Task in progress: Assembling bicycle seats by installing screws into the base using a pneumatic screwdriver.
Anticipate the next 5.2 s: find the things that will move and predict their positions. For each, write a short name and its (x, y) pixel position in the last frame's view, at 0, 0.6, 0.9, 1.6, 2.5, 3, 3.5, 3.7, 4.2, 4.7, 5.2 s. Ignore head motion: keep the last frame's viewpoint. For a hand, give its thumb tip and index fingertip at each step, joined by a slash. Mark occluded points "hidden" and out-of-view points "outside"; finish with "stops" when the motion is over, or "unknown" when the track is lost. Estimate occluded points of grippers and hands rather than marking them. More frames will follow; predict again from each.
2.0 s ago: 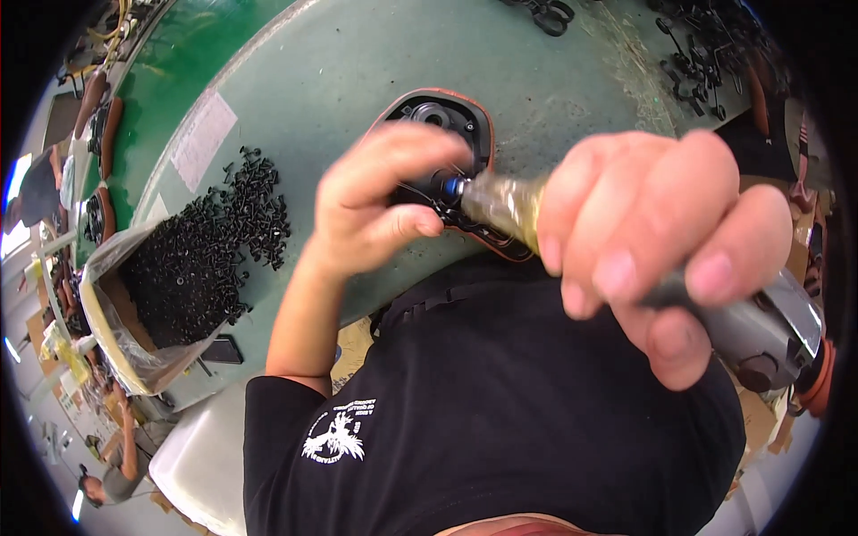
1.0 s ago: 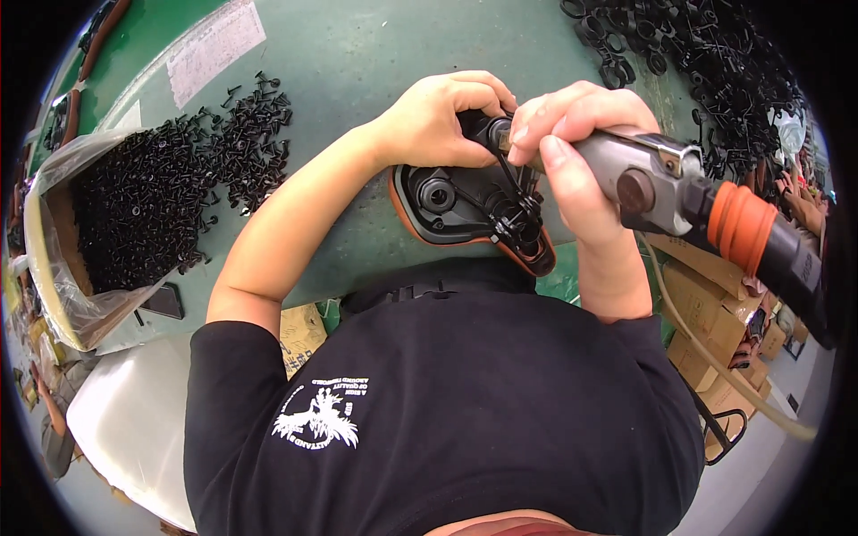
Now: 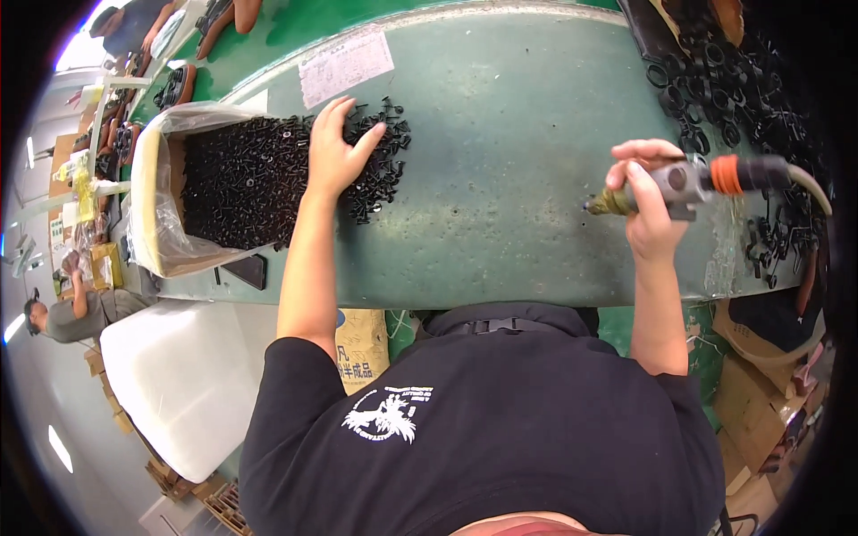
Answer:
pneumatic screwdriver with orange collar: (677, 184) (625, 189) (606, 182) (632, 146) (635, 130) (639, 225) (601, 215) (590, 209) (602, 183) (567, 192) (565, 212)
left hand: (380, 129)/(351, 104) (433, 133)/(410, 106) (373, 150)/(370, 143) (357, 157)/(348, 140) (142, 482)/(80, 464) unknown
right hand: (631, 167)/(637, 149) (568, 172)/(580, 148) (549, 170)/(560, 144) (583, 136)/(593, 115) (576, 131)/(588, 117) (590, 196)/(607, 185) (550, 191)/(561, 179) (544, 195)/(554, 177) (550, 185)/(558, 160) (525, 206)/(525, 176) (528, 221)/(527, 192)

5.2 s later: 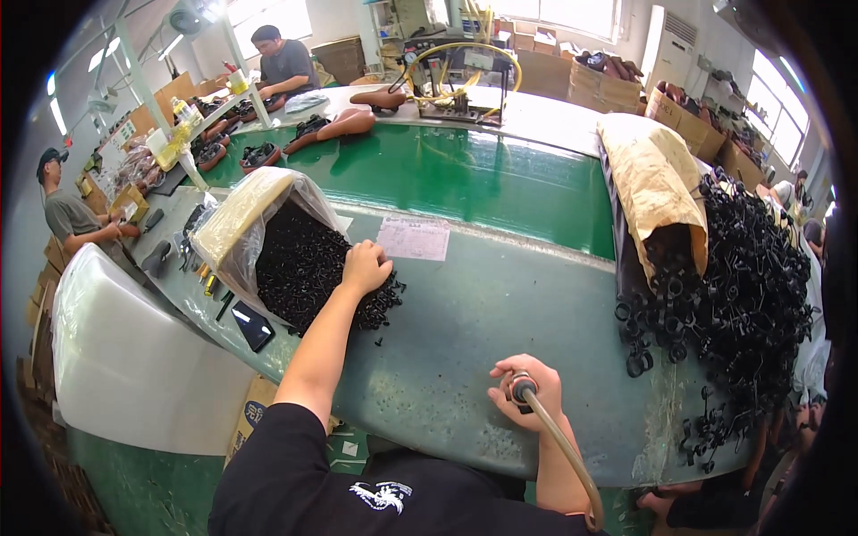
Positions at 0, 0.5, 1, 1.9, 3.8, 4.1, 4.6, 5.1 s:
pneumatic screwdriver with orange collar: (520, 389) (534, 377) (565, 348) (575, 360) (555, 373) (563, 367) (560, 371) (587, 376)
left hand: (391, 265)/(379, 262) (430, 324)/(420, 307) (454, 332)/(448, 320) (450, 332)/(446, 318) (344, 287)/(333, 272) (515, 424)/(542, 405) (594, 474)/(628, 464) (565, 534)/(568, 522)
right hand: (493, 390)/(499, 367) (502, 381)/(509, 362) (530, 353)/(540, 333) (536, 358)/(549, 338) (519, 367)/(533, 349) (527, 361)/(539, 345) (528, 361)/(541, 342) (551, 367)/(564, 349)

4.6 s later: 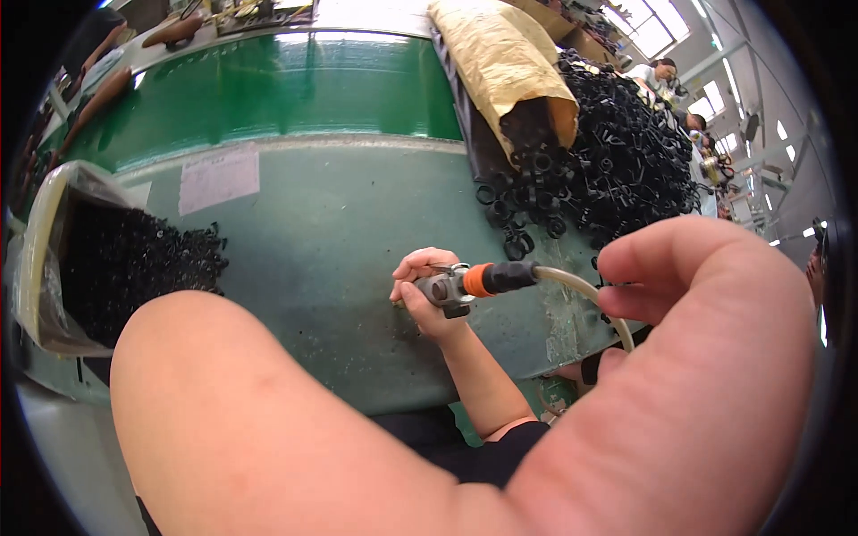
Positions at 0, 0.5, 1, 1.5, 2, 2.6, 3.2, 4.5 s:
pneumatic screwdriver with orange collar: (449, 287) (484, 287) (484, 298) (485, 296) (486, 295) (472, 310) (568, 380) (581, 399)
brown bicycle seat with black base: hidden hidden hidden hidden (588, 354) (588, 354) (555, 317) (421, 323)
left hand: (568, 448)/(601, 422) (550, 500)/(543, 480) (184, 324)/(143, 326) (219, 287)/(167, 296) (178, 329)/(146, 339) (241, 276)/(214, 254) (238, 293)/(233, 287) (402, 379)/(418, 371)
right hand: (407, 284)/(416, 258) (436, 284)/(447, 261) (437, 294)/(450, 272) (444, 291)/(451, 269) (443, 292)/(452, 269) (421, 301)/(437, 283) (537, 376)/(549, 365) (537, 430)/(571, 391)

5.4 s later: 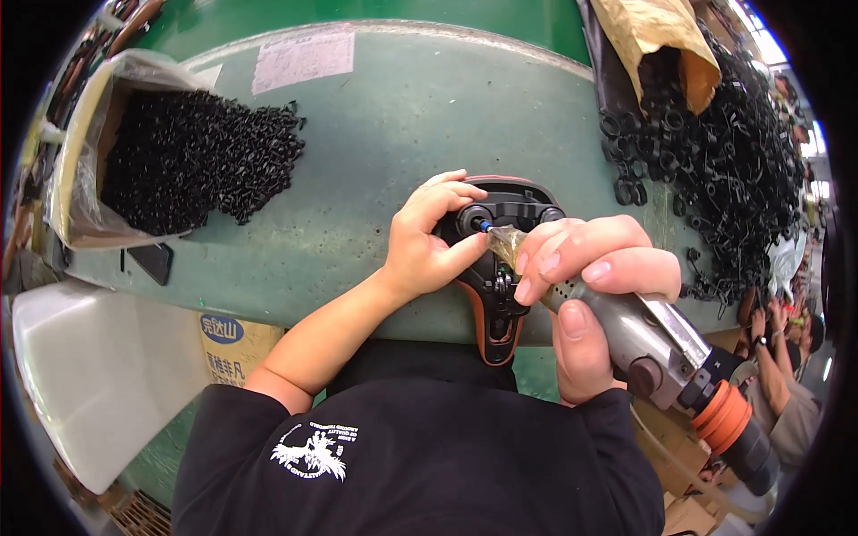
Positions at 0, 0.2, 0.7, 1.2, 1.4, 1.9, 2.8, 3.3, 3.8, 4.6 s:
pneumatic screwdriver with orange collar: (637, 335) (587, 322) (589, 324) (661, 383) (676, 416) (682, 441) (654, 361) (640, 341) (668, 376) (619, 295)
brown bicycle seat with black base: (499, 255) (497, 250) (490, 254) (496, 263) (496, 263) (496, 263) (502, 287) (489, 288) (522, 288) hidden
brown bicycle seat with black base: hidden hidden hidden hidden hidden hidden (672, 270) (672, 270) (672, 270) (601, 238)
left hand: (480, 234)/(467, 209) (484, 235)/(471, 208) (479, 261)/(465, 220) (301, 162)/(292, 161) (417, 219)/(434, 209) (504, 329)/(529, 320) (503, 259)/(531, 232) (506, 267)/(520, 237) (486, 239)/(502, 208) (292, 183)/(281, 167)
right hand: (563, 320)/(601, 279) (503, 292)/(537, 260) (504, 307)/(527, 263) (615, 381)/(658, 354) (646, 443)/(692, 413) (641, 465)/(679, 445) (589, 317)/(630, 302) (575, 307)/(610, 291) (629, 351)/(665, 325) (575, 301)/(584, 288)

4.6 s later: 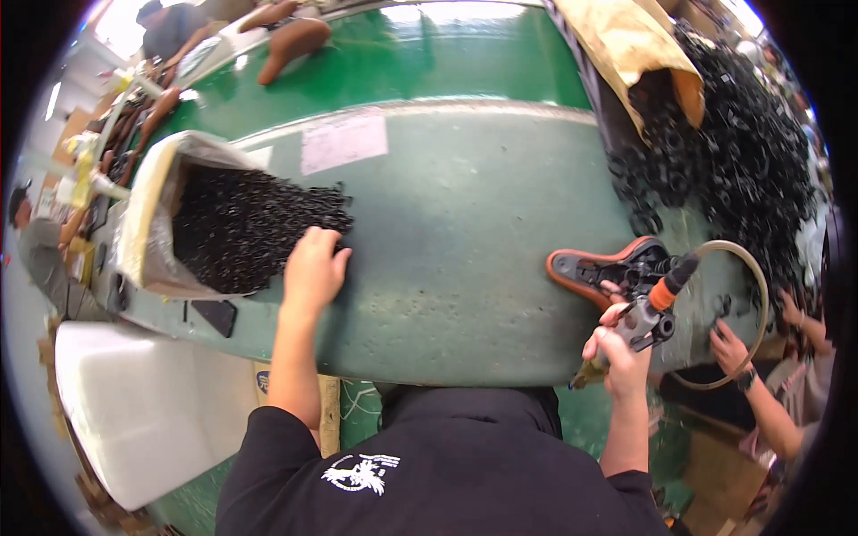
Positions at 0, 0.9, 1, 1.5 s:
pneumatic screwdriver with orange collar: (641, 322) (652, 409) (645, 408) (651, 428)
brown bicycle seat with black base: (617, 272) (524, 301) stops
left hand: (345, 254)/(335, 240) (451, 302)/(460, 294) (474, 329)/(490, 318) (504, 369)/(520, 342)
right hand: (601, 334)/(607, 321) (631, 426)/(661, 376) (625, 428)/(659, 377) (601, 454)/(644, 420)

